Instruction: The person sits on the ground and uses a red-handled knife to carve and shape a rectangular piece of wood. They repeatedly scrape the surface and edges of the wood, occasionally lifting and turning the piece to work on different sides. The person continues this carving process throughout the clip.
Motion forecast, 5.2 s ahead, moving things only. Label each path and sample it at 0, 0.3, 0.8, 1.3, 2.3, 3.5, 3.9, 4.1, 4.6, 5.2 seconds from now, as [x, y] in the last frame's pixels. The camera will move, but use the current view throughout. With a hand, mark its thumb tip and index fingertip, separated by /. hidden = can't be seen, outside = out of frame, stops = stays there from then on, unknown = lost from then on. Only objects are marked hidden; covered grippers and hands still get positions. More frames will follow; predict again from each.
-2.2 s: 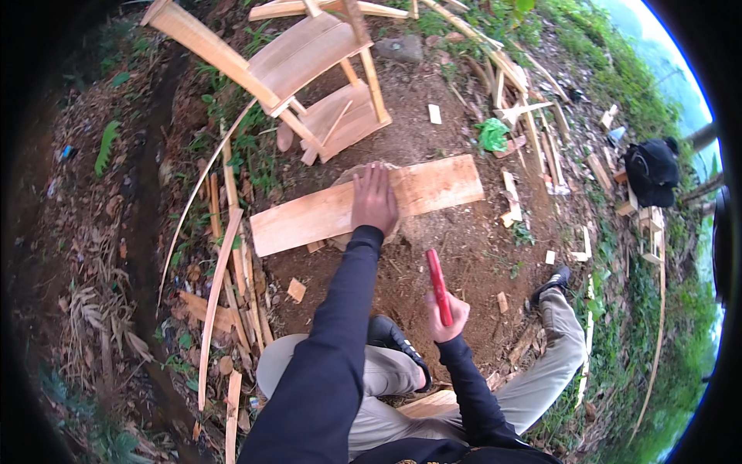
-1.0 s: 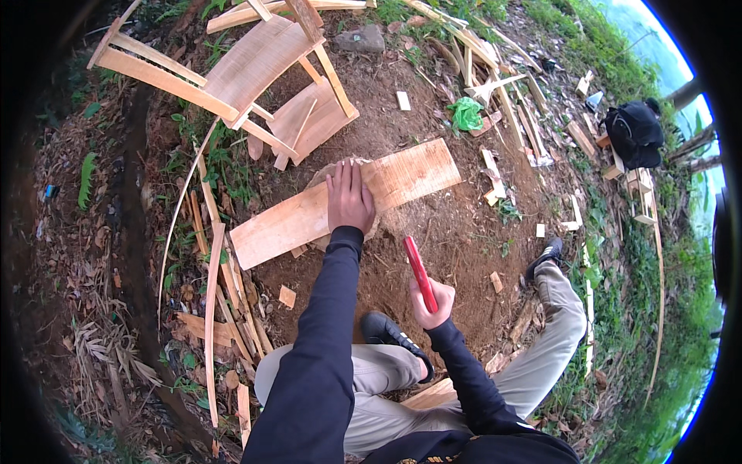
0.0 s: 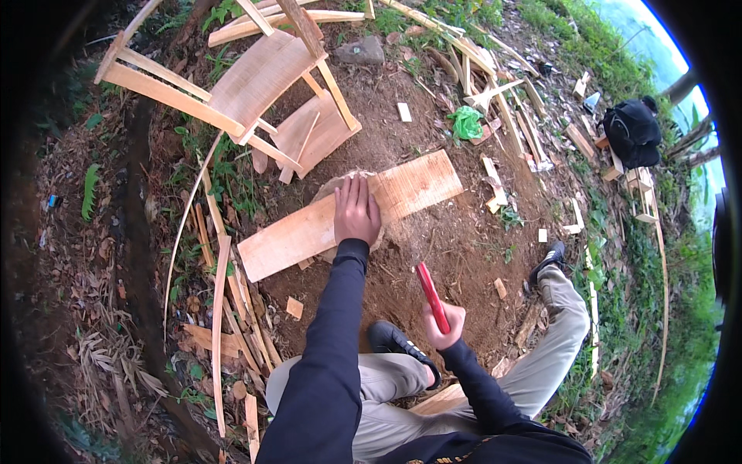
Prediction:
red-handled hand saw: [419, 260] [422, 260] [415, 246] [412, 262] [408, 238] [402, 232] [400, 232] [418, 262] [421, 262] [402, 220]
right hand: [427, 311]/[427, 313] [430, 309]/[431, 311] [422, 295]/[425, 302] [422, 305]/[423, 314] [423, 282]/[427, 296] [413, 277]/[414, 288] [411, 282]/[413, 288] [427, 305]/[424, 304] [430, 304]/[426, 309] [416, 266]/[415, 273]

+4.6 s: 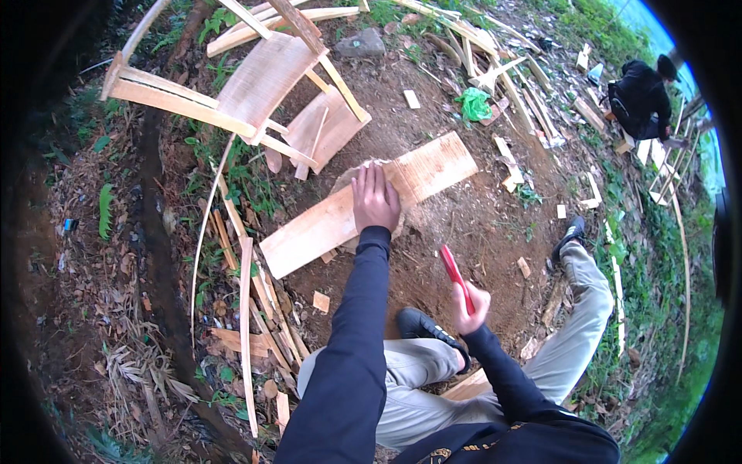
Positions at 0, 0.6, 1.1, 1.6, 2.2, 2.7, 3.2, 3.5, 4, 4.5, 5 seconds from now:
red-handled hand saw: [443, 245] [420, 204] [422, 207] [428, 211] [449, 248] [452, 251] [454, 255] [430, 223] [445, 237] [455, 261] [458, 259]
right hand: [455, 286]/[451, 292] [438, 248]/[438, 256] [437, 250]/[440, 262] [444, 252]/[445, 260] [464, 289]/[462, 299] [465, 292]/[463, 296] [465, 292]/[461, 297] [446, 263]/[444, 267] [458, 276]/[459, 291] [464, 299]/[461, 293] [468, 299]/[467, 306]

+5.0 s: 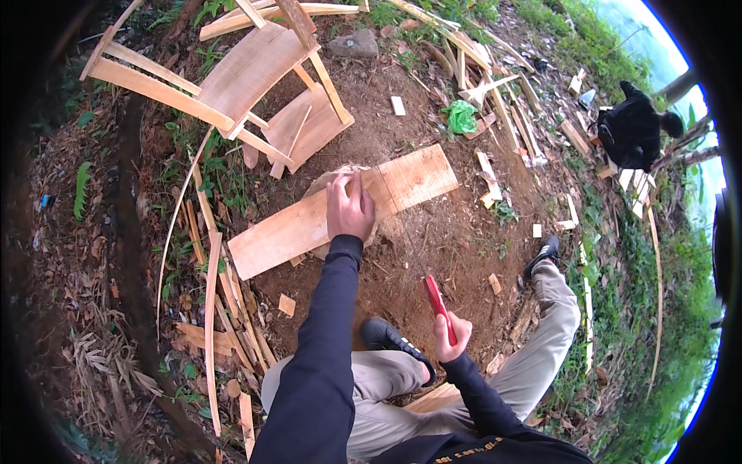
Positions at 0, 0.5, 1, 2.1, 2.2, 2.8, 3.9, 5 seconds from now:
red-handled hand saw: [428, 274] [413, 251] [408, 235] [397, 220] [397, 219] [411, 256] [408, 253] [399, 235]
left hand: [363, 192]/[356, 173] [362, 195]/[359, 186] [364, 196]/[363, 179] [365, 195]/[364, 180] [364, 194]/[363, 179] [360, 193]/[359, 181] [360, 196]/[360, 180] outside
right hand: [436, 315]/[434, 322] [423, 294]/[421, 304] [421, 278]/[424, 296] [412, 266]/[413, 276] [412, 265]/[412, 274] [427, 296]/[423, 301] [420, 291]/[417, 297] [416, 269]/[415, 279]

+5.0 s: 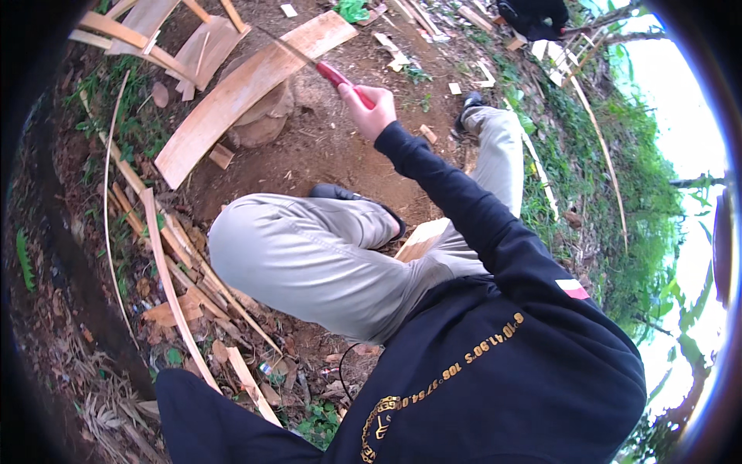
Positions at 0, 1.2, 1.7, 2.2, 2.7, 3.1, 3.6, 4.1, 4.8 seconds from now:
red-handled hand saw: [317, 66] [322, 62] [332, 64] [332, 66] [323, 89] [338, 95] [341, 96] [336, 91] [327, 80]
left hand: [224, 454]/[238, 384] [273, 281]/[292, 262] outside unknown
right hand: [342, 89]/[346, 107] [373, 77]/[379, 103] [364, 76]/[367, 100] [362, 87]/[366, 111] [344, 123]/[353, 135] [356, 123]/[356, 128] [360, 123]/[358, 129] [357, 120]/[357, 127] [348, 113]/[348, 122]

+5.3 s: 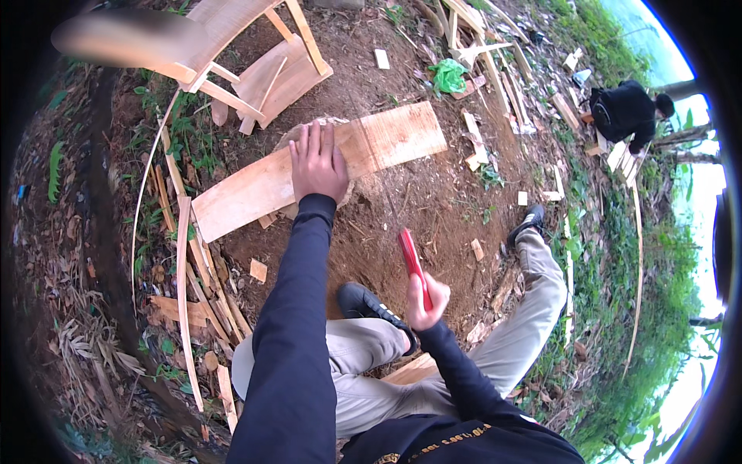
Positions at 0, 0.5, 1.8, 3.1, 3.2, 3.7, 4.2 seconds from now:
red-handled hand saw: [403, 229] [406, 239] [404, 239] [400, 220] [397, 219] [392, 205] [400, 221]
right hand: [410, 274]/[407, 282] [411, 280]/[406, 278] [408, 278]/[404, 281] [408, 267]/[404, 280] [408, 263]/[405, 277] [401, 255]/[401, 270] [405, 262]/[404, 276]

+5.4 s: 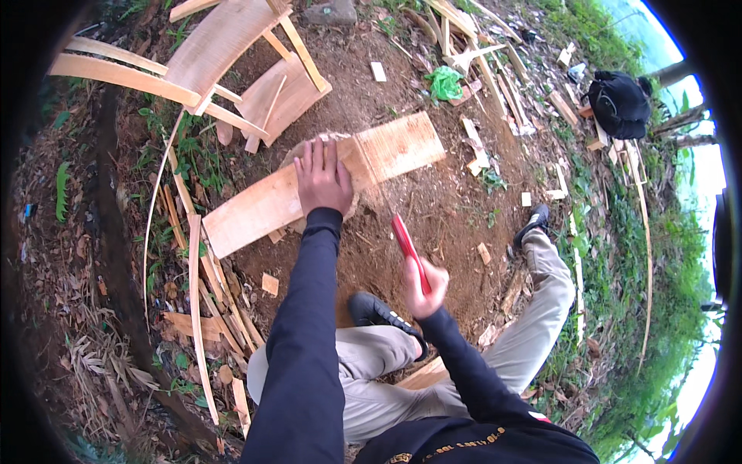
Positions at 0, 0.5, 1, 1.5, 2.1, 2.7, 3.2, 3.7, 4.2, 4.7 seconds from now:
red-handled hand saw: [395, 216] [398, 225] [398, 214] [399, 219] [402, 239] [396, 222] [403, 223] [394, 211] [407, 235] [498, 195]
left hand: [339, 162]/[333, 139] [340, 162]/[333, 139] [339, 165]/[331, 142] [342, 162]/[335, 138] [338, 162]/[330, 139] [338, 163]/[331, 141] [342, 162]/[334, 139] [338, 163]/[330, 139] [342, 162]/[334, 140] [604, 372]/[612, 349]
right hand: [409, 263]/[407, 275] [409, 265]/[407, 271] [410, 263]/[408, 276] [410, 260]/[409, 271] [412, 275]/[406, 273] [413, 265]/[410, 275] [417, 264]/[416, 279] [411, 256]/[410, 271] [419, 273]/[415, 279] [539, 259]/[529, 280]

